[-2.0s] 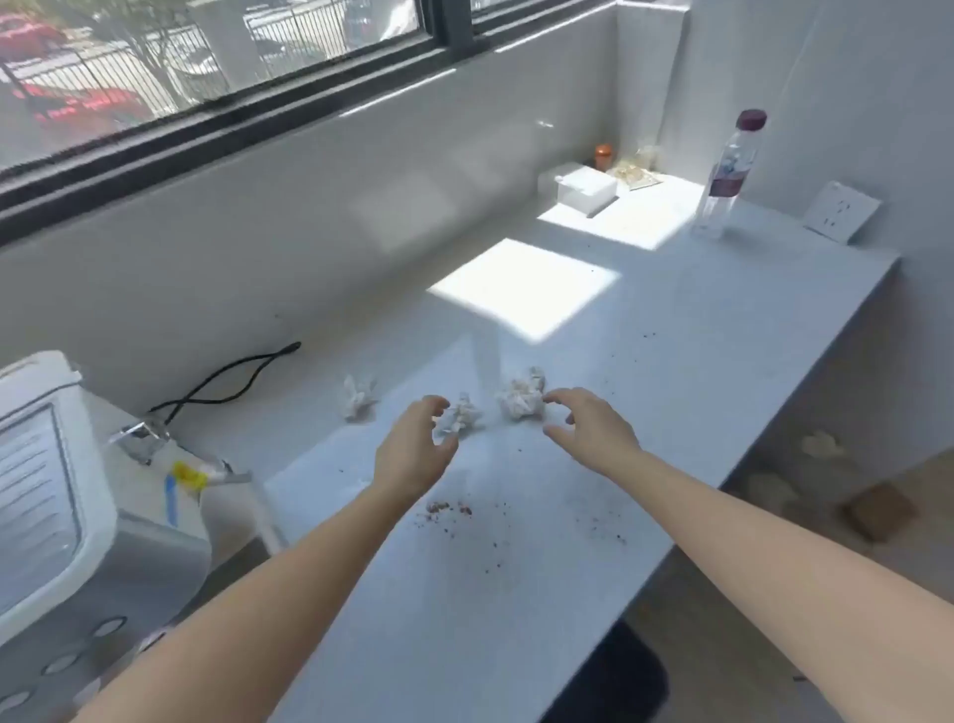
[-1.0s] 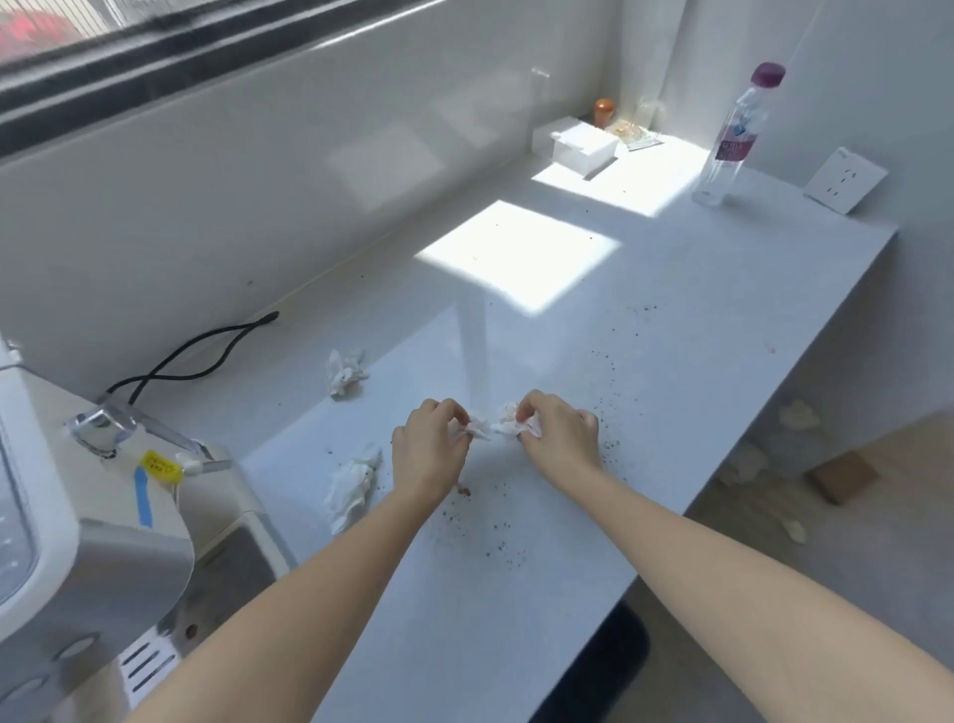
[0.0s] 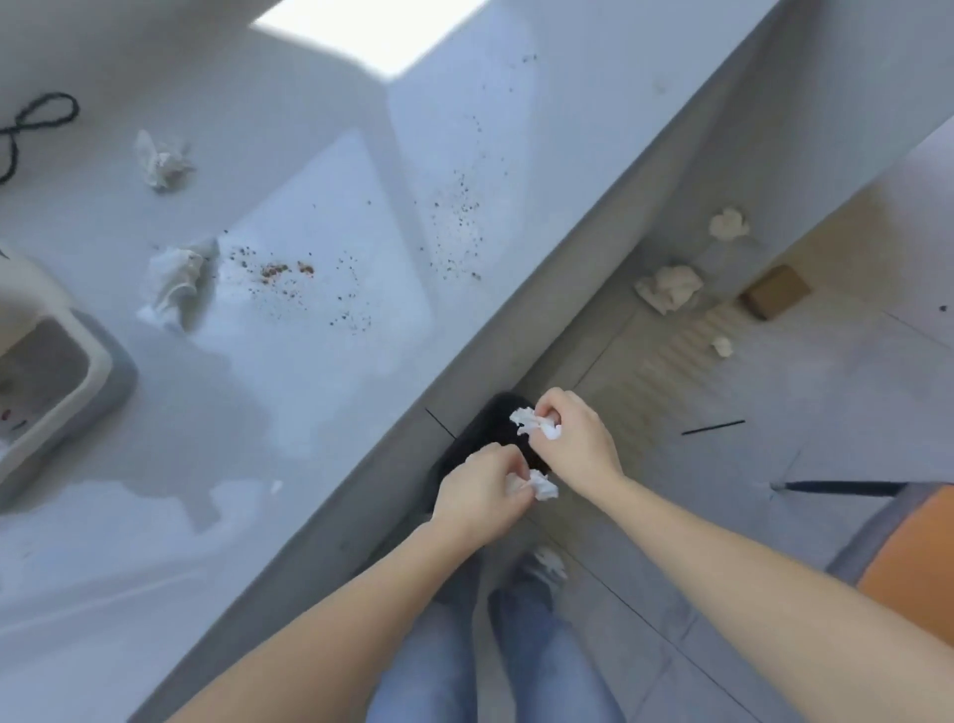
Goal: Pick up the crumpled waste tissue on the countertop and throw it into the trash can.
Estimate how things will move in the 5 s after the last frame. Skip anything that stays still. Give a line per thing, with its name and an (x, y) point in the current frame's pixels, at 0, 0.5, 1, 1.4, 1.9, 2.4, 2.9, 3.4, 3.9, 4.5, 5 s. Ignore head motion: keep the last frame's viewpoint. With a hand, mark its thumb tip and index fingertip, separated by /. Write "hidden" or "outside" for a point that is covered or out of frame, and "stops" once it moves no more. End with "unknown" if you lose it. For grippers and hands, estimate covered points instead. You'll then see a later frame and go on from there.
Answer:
small crumpled white tissue: (537, 484) (490, 494) (501, 476) stops
crumpled white tissue ball: (534, 423) (529, 479) (511, 443) stops
long crumpled white tissue: (177, 283) (177, 283) (177, 283) (177, 283) (177, 283) (177, 283) (177, 283) (188, 258) (136, 262) (188, 276) (362, 391)
small crumpled white tissue: (162, 161) (162, 161) (162, 161) (162, 161) (162, 161) (162, 161) (162, 161) (157, 168) (184, 224) (240, 229) (400, 316)
left hand: (528, 480)/(524, 477) (494, 478)/(484, 469) (502, 466)/(483, 436) (552, 429)/(538, 367) (475, 295)/(423, 174) (219, 256)/(105, 166) (193, 280)/(138, 241) (185, 260)/(179, 242) (136, 254)/(123, 243) (191, 261)/(178, 248) (377, 371)/(361, 366)
right hand: (540, 432)/(538, 422) (524, 472)/(531, 445) (530, 447)/(541, 418) (549, 387)/(564, 337) (481, 242)/(502, 135) (235, 197)/(210, 92) (186, 203)/(176, 153) (162, 177)/(141, 147) (167, 212)/(171, 211) (211, 222)/(217, 222) (371, 311)/(386, 314)

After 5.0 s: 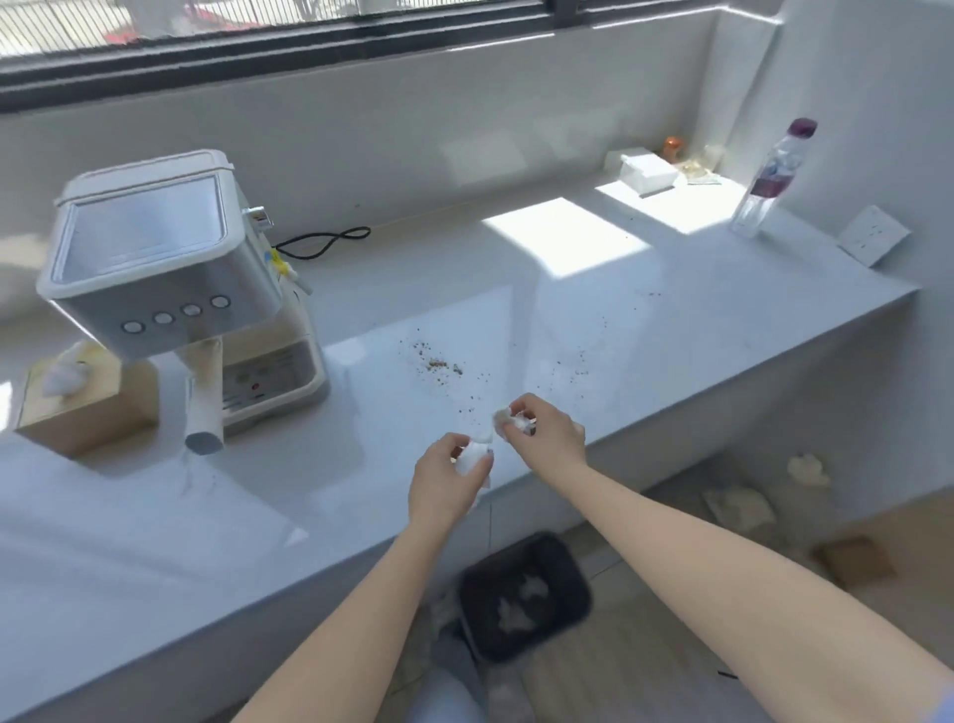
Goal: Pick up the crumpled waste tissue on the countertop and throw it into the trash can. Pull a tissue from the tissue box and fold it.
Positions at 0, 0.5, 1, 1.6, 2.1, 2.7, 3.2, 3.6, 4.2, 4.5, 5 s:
long crumpled white tissue: (473, 461) (535, 553) (518, 614) (509, 591) (528, 571) hidden hidden hidden hidden hidden hidden
small crumpled white tissue: (514, 423) (570, 505) (578, 584) (547, 586) (542, 562) hidden hidden hidden hidden hidden hidden
white tissue sheets: (64, 373) (64, 373) (64, 373) (64, 373) (64, 373) (64, 373) (64, 373) (64, 373) (64, 373) (54, 366) (30, 356)
left hand: (489, 451)/(477, 444) (544, 535)/(529, 534) (514, 592)/(502, 593) (495, 588)/(488, 592) (520, 583)/(495, 554) (563, 549)/(549, 490) (346, 482)/(287, 414) (26, 460)/outside (37, 389)/(10, 370) (47, 383)/(57, 380) outside
right hand: (501, 412)/(507, 418) (570, 502)/(573, 504) (583, 588)/(581, 581) (554, 596)/(558, 586) (551, 578)/(567, 558) (576, 541)/(583, 489) (352, 486)/(338, 414) (56, 473)/(22, 403) (42, 372)/(44, 352) (74, 371)/(40, 357) (39, 352)/(58, 353)

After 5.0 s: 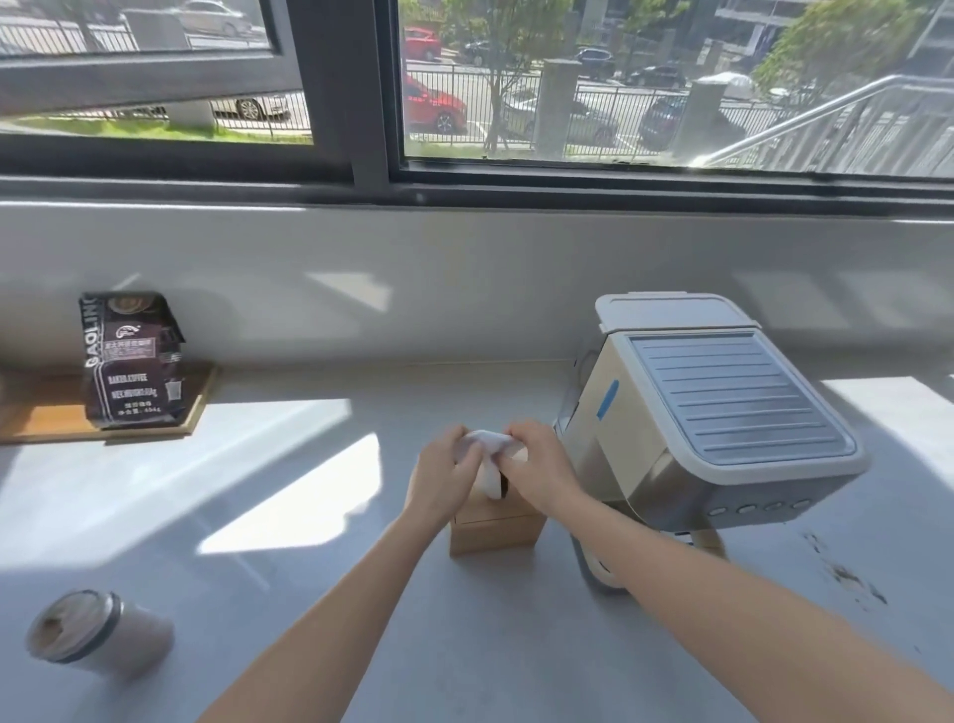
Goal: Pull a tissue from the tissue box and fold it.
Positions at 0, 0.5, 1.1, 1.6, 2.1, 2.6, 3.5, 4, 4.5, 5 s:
white tissue sheets: (489, 455) (494, 407) (524, 482) (500, 474) (486, 425) (535, 433) outside outside outside outside
left hand: (479, 442)/(474, 457) (505, 423)/(482, 403) (497, 476)/(498, 478) (489, 453)/(493, 447) (492, 384)/(481, 392) (498, 404)/(522, 400) outside outside outside outside
right hand: (493, 450)/(501, 453) (505, 393)/(515, 407) (521, 444)/(521, 450) (508, 448)/(510, 452) (492, 400)/(488, 394) (580, 379)/(562, 388) outside outside outside outside

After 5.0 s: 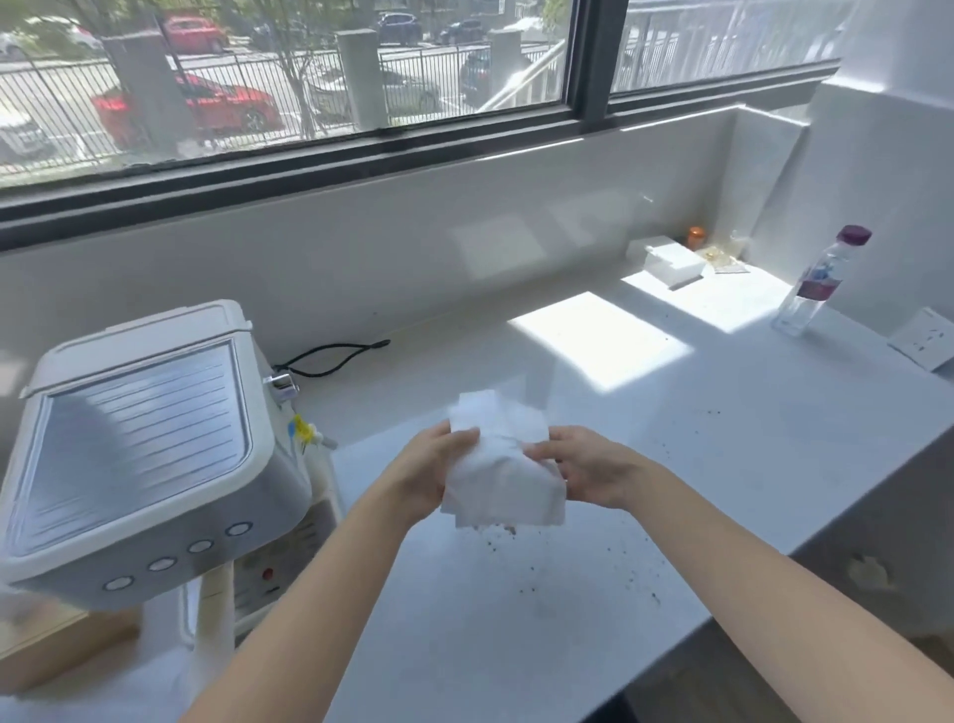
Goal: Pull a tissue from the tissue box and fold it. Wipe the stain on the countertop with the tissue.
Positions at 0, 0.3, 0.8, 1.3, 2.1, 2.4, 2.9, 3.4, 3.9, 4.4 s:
white tissue sheets: (502, 464) (497, 420) (464, 476) (415, 447) (485, 491) (538, 543) (440, 503) (522, 541) (563, 552) (568, 525)
left hand: (481, 439)/(496, 430) (443, 423)/(471, 393) (444, 474)/(454, 458) (397, 468)/(408, 433) (494, 525)/(502, 482) (545, 588)/(558, 536) (438, 531)/(433, 493) (535, 578)/(532, 531) (574, 598)/(575, 543) (591, 561)/(582, 515)
right hand: (517, 452)/(516, 455) (504, 402)/(490, 395) (507, 455)/(492, 444) (520, 430)/(506, 422) (499, 440)/(497, 409) (500, 441)/(497, 410) (499, 442)/(497, 410) (498, 441)/(495, 410) (538, 413)/(537, 383) (703, 486)/(709, 444)

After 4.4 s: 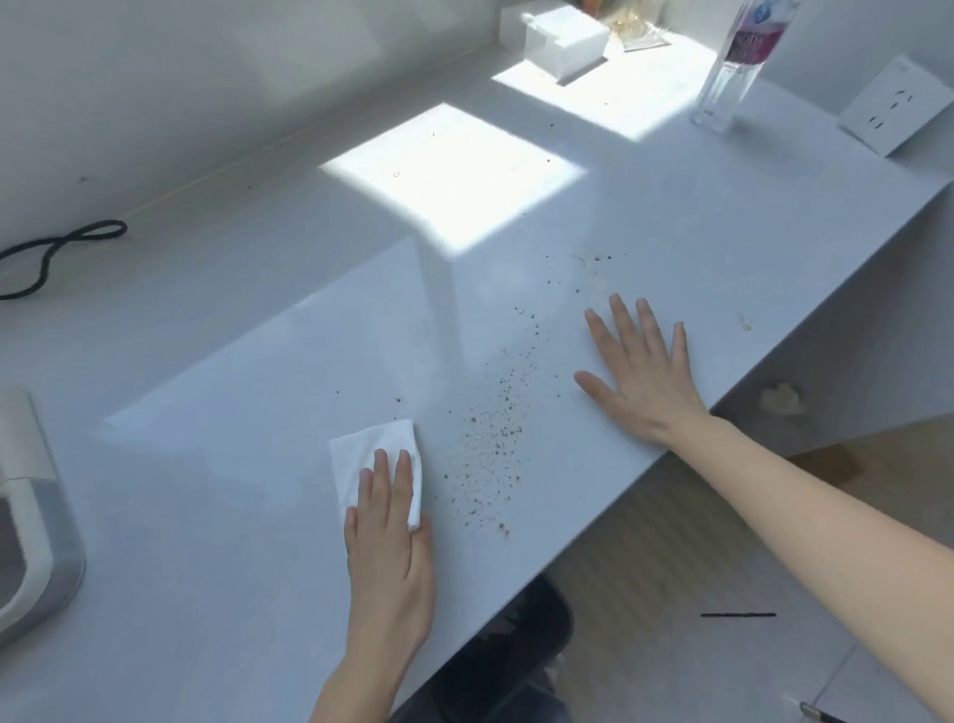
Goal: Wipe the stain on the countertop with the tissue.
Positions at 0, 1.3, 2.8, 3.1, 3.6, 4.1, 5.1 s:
white tissue sheets: (377, 468) (288, 530) (234, 580) (337, 567) (408, 555) (43, 633) (361, 559)
left hand: (412, 511)/(400, 449) (265, 542)/(255, 493) (257, 609)/(252, 559) (356, 598)/(354, 550) (374, 576)/(401, 545) (15, 674)/(51, 630) (392, 591)/(376, 542)
right hand: (581, 371)/(595, 309) (583, 372)/(594, 318) (574, 389)/(605, 339) stops

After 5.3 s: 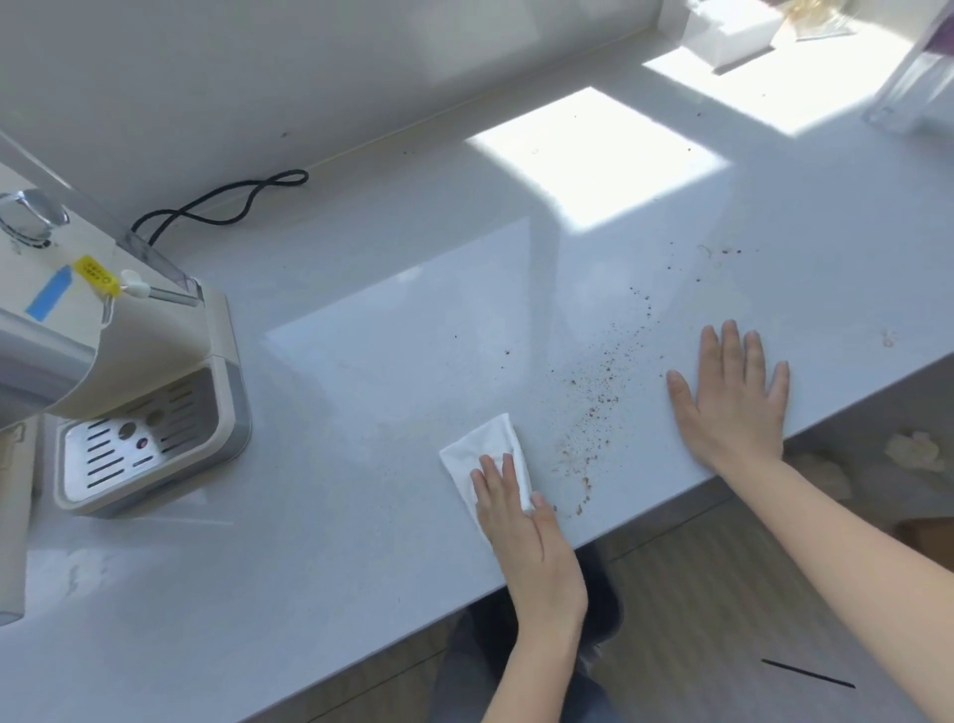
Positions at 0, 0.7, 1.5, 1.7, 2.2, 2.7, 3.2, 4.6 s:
white tissue sheets: (486, 465) (551, 433) (494, 402) (484, 409) (455, 406) (476, 421) (483, 418) (520, 300)
left hand: (527, 490)/(505, 450) (601, 439)/(558, 414) (472, 407)/(488, 397) (466, 413)/(475, 402) (425, 395)/(431, 388) (449, 394)/(453, 400) (445, 440)/(458, 420) (504, 309)/(510, 306)

